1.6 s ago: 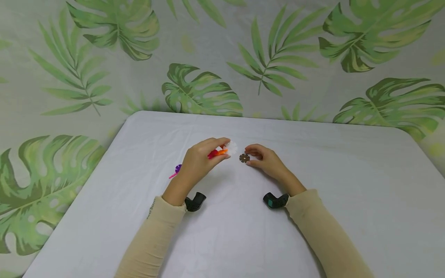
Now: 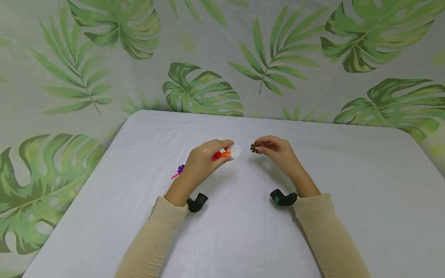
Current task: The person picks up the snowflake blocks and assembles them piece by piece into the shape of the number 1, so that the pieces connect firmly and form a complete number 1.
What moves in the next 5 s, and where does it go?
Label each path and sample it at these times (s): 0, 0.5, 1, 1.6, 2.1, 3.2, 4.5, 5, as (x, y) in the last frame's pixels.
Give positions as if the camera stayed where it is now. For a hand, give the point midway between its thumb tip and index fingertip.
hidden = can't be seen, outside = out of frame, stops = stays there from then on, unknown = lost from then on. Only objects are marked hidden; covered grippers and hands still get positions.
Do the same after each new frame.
brown snowflake block: (254, 148) (253, 144) (249, 150) (250, 150) (249, 152) (247, 155) (260, 142) (263, 144)
chain of multicolored snowflake blocks: (217, 156) (219, 157) (220, 157) (221, 158) (222, 160) (223, 161) (240, 179) (258, 187)
left hand: (236, 151) (238, 153) (239, 154) (240, 155) (242, 155) (241, 157) (252, 161) (261, 167)
right hand: (259, 146) (260, 145) (256, 150) (257, 151) (257, 153) (253, 156) (266, 142) (268, 142)

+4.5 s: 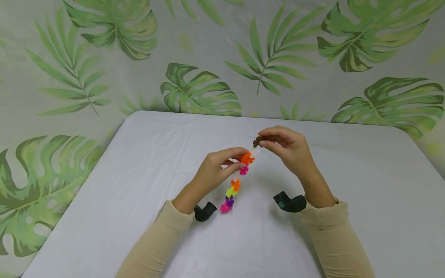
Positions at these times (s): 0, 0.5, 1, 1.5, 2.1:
brown snowflake block: (257, 141) (261, 144) (263, 150) (264, 151) (260, 156)
chain of multicolored snowflake blocks: (238, 179) (256, 187) stops
left hand: (250, 161) (258, 166) (263, 170) stops
right hand: (263, 142) (265, 141) (267, 148) (268, 150) (266, 154)

